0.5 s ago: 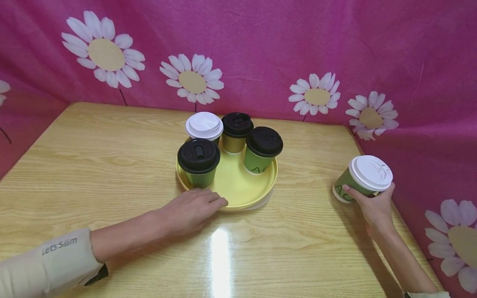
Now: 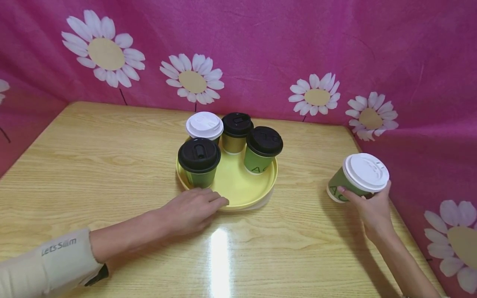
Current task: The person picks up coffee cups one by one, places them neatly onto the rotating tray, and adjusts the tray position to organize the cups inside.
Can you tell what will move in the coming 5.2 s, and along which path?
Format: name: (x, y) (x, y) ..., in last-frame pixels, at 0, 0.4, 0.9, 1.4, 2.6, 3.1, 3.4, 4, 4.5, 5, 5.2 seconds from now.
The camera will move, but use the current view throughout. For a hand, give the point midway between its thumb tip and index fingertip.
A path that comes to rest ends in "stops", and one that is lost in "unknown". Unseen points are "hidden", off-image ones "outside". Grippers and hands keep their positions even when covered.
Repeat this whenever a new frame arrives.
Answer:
green coffee cup with white lid: (359, 178) (353, 177) (345, 175) (338, 175) (317, 173) (306, 171) (299, 170) (281, 168) (270, 168) (264, 168) (261, 168)
left hand: (225, 205) (226, 203) (228, 201) (231, 196) (235, 184) (234, 179) (235, 177) (238, 173) (241, 171) (247, 172) (249, 172)
right hand: (354, 178) (348, 177) (341, 176) (333, 174) (313, 173) (303, 171) (298, 169) (281, 169) (271, 168) (265, 168) (262, 169)

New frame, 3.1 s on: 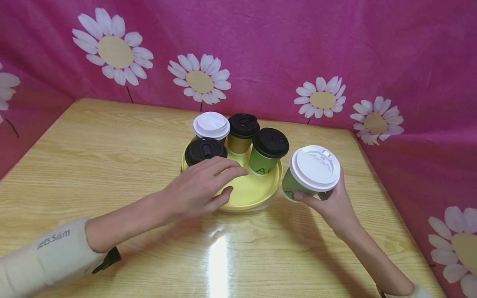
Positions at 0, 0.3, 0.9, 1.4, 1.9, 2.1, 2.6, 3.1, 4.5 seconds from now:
green coffee cup with white lid: (312, 174) (305, 172) (287, 170) (276, 169) (270, 169) (267, 169) (261, 170) (253, 173) (251, 176)
left hand: (241, 179) (242, 177) (245, 173) (248, 172) (254, 173) (256, 173) (257, 175) (252, 179) (251, 183)
right hand: (309, 173) (304, 172) (287, 170) (277, 170) (271, 169) (268, 170) (260, 171) (254, 175) (252, 178)

